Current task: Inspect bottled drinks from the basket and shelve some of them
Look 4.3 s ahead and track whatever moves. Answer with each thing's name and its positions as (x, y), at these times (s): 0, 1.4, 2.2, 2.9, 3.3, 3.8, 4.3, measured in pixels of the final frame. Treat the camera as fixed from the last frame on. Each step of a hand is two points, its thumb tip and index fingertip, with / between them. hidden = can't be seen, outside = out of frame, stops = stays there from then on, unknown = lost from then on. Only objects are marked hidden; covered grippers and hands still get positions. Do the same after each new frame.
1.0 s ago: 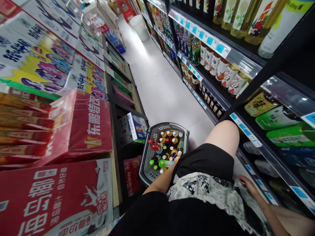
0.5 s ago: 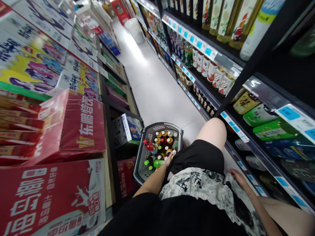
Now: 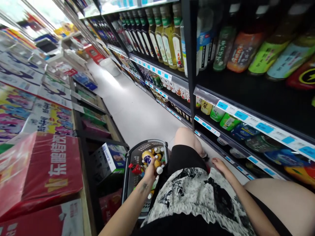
yellow milk tea bottle with navy label and white cap: (150, 159) (215, 167) (225, 158) (219, 153) (219, 152) (215, 152) (215, 157)
left hand: (157, 155)/(159, 159) (206, 160)/(216, 157) unknown
right hand: (211, 159)/(212, 160) (228, 164)/(217, 163) (234, 172)/(216, 170) (219, 166)/(215, 155) (226, 162)/(216, 153) (219, 164)/(220, 156) (215, 173)/(214, 167)

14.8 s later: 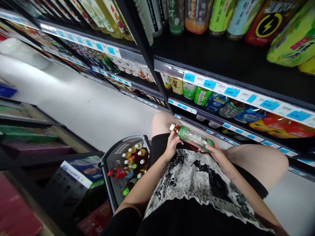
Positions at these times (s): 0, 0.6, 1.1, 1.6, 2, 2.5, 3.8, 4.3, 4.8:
tea bottle with green label and white cap: (193, 138) (198, 138) (199, 133) (199, 136) (198, 136) (199, 135) (200, 136) (196, 136) (198, 137)
left hand: (180, 136)/(179, 125) (193, 132)/(193, 119) (196, 127)/(196, 116) (196, 128)/(199, 119) (197, 128)/(199, 120) (197, 127)/(200, 120) (200, 129)/(201, 120) (196, 129)/(196, 121) (194, 130)/(192, 128)
right hand: (204, 146)/(203, 138) (200, 158)/(195, 144) (199, 151)/(196, 141) (196, 148)/(194, 146) (195, 148)/(193, 144) (196, 148)/(192, 142) (197, 146)/(193, 142) (194, 149)/(196, 143) (204, 144)/(208, 136)

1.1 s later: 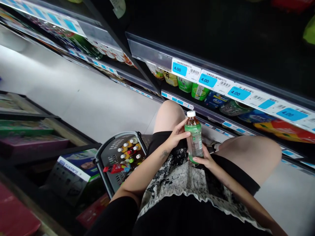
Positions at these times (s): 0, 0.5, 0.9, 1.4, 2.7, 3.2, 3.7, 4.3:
tea bottle with green label and white cap: (194, 139) (194, 141) (193, 141) (194, 140) (196, 140) (191, 140) (193, 140) (183, 136)
left hand: (190, 134)/(192, 118) (191, 135)/(194, 122) (191, 135)/(195, 124) (191, 135)/(196, 123) (195, 136)/(197, 121) (190, 135)/(192, 123) (189, 135)/(187, 129) (178, 132)/(174, 128)
right hand: (193, 159)/(191, 145) (190, 154)/(189, 150) (190, 153)/(187, 147) (190, 153)/(187, 145) (192, 151)/(188, 144) (188, 153)/(191, 144) (201, 147)/(205, 139) (191, 146)/(197, 131)

